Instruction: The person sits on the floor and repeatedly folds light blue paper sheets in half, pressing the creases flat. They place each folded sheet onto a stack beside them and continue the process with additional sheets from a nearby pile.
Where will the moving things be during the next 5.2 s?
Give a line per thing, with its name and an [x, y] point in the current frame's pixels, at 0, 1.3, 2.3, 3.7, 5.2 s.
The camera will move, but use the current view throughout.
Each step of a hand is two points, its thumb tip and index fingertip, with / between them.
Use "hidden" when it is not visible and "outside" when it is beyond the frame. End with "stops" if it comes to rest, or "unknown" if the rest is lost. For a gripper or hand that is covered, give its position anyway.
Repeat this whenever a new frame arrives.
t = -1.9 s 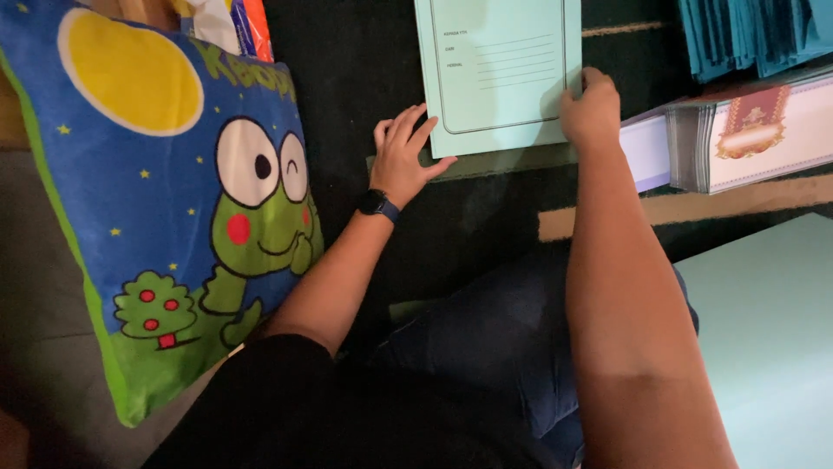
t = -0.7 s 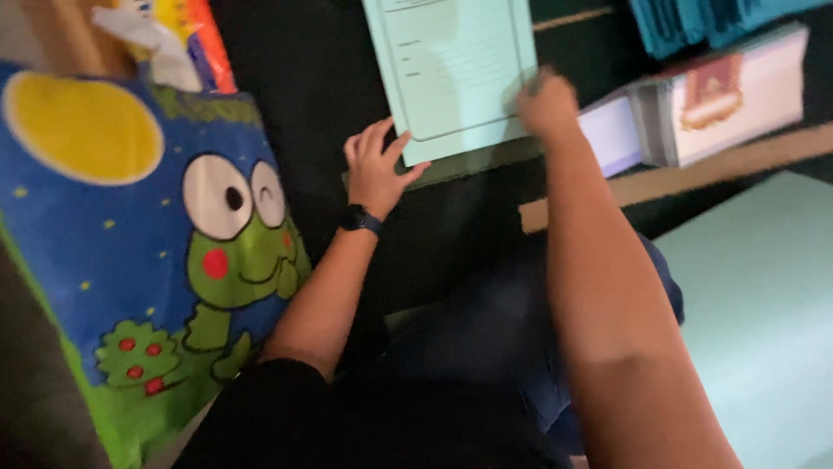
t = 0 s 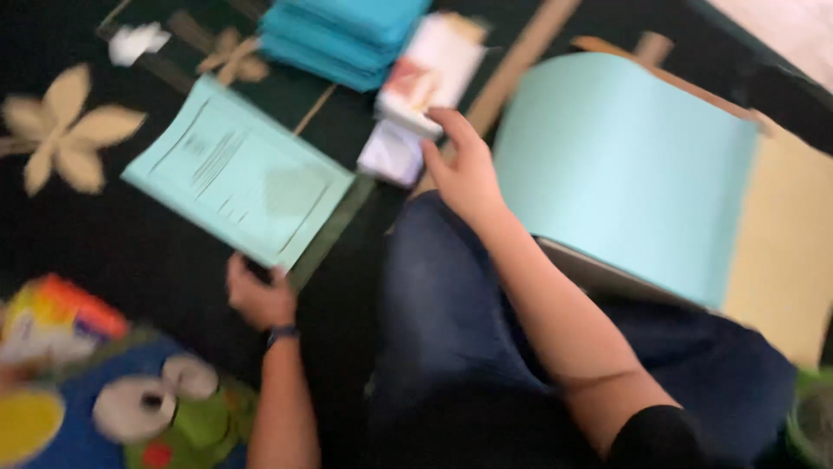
light blue printed paper folder: [631, 176] [605, 165] [607, 171] [602, 166] [592, 168]
left hand: [275, 267]/[237, 256] [704, 264]/[707, 258] [699, 262]/[696, 259] [702, 258]/[713, 234] [680, 260]/[689, 220]
right hand: [429, 144]/[429, 113] [730, 264]/[758, 254] [728, 260]/[742, 250] [700, 271]/[689, 250] [702, 201]/[710, 172]

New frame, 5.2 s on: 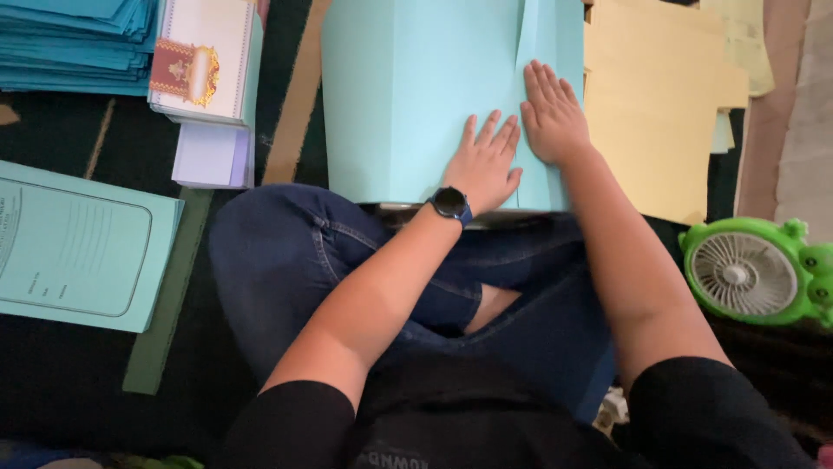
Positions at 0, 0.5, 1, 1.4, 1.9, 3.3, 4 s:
light blue printed paper folder: [442, 91] [448, 91] [447, 92] [449, 92] [452, 95] [539, 73] [466, 88]
left hand: [523, 169]/[520, 124] [525, 168]/[522, 125] [523, 165]/[520, 121] [514, 147]/[518, 121] [518, 157]/[525, 136] [512, 96]/[509, 99] [403, 103]/[384, 69]
right hand: [526, 99]/[528, 65] [526, 92]/[531, 56] [520, 36]/[529, 1] [521, 79]/[529, 42] [522, 182]/[530, 150] [527, 171]/[522, 141] [514, 161]/[527, 127]

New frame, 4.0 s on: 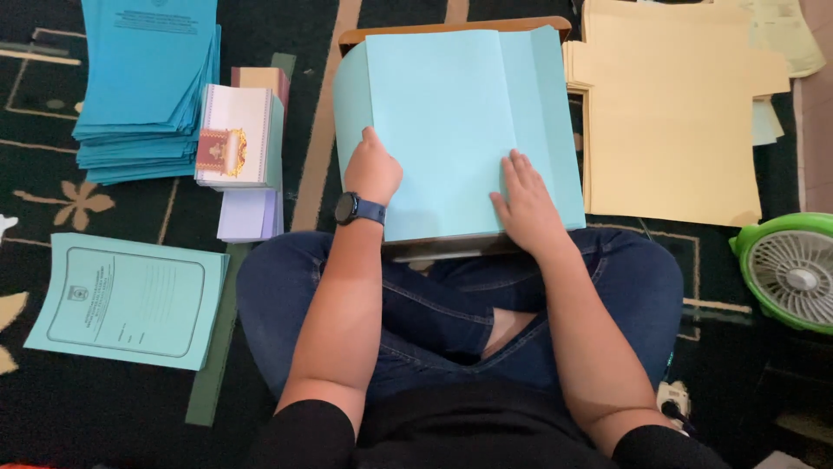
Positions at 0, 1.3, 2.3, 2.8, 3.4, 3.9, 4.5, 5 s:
left hand: [387, 157]/[369, 131] [425, 155]/[403, 123] [427, 154]/[404, 120] [427, 151]/[403, 115] [422, 158]/[401, 126] [426, 149]/[404, 115] [403, 163]/[374, 146] [400, 173]/[364, 136]
right hand: [495, 194]/[504, 161] [487, 181]/[503, 145] [485, 143]/[495, 107] [479, 77]/[487, 43] [484, 177]/[494, 143] [467, 78]/[481, 45] [500, 178]/[515, 148] [493, 202]/[518, 176]

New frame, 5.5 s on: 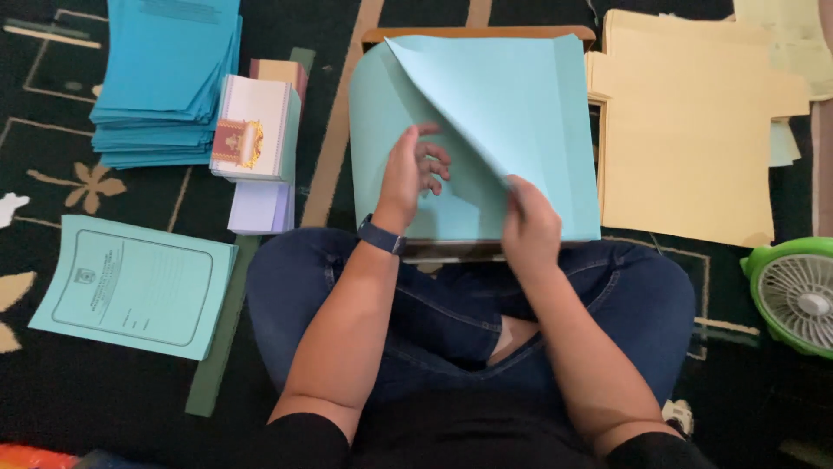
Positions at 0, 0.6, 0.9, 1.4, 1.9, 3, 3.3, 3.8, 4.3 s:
light blue printed paper folder: [479, 124] [489, 119] [470, 115] [240, 182] [108, 261] [186, 292] [184, 293] [197, 287] [193, 288]
left hand: [420, 129]/[440, 132] [452, 164]/[443, 152] [422, 162]/[415, 142] [139, 275]/[133, 242] [156, 378]/[158, 369] [195, 350]/[161, 357] stops
right hand: [515, 201]/[508, 181] [558, 175]/[561, 166] [561, 178]/[571, 180] [349, 224]/[353, 216] [130, 247]/[124, 242] [210, 265]/[212, 259] [218, 261]/[219, 264] [260, 248]/[263, 238] [249, 249]/[248, 236]

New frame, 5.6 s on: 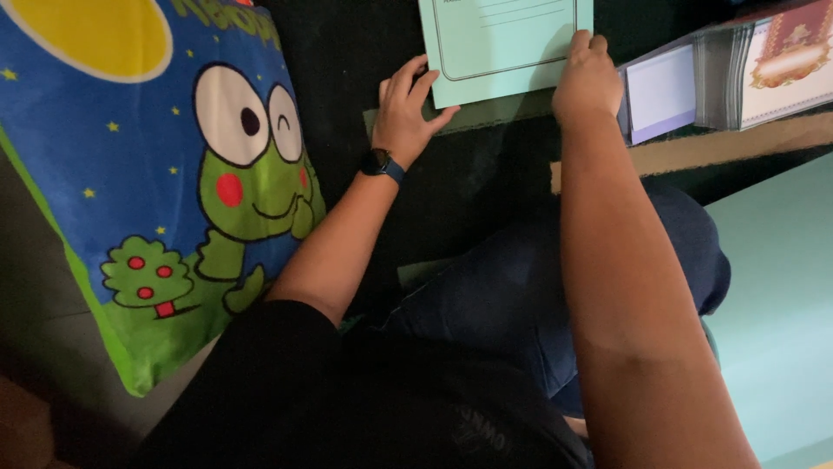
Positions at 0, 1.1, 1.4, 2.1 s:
light blue printed paper folder: [508, 31] outside stops
left hand: [456, 105]/[438, 73] [600, 135]/[626, 119] outside outside
right hand: [573, 94]/[582, 44] outside outside outside

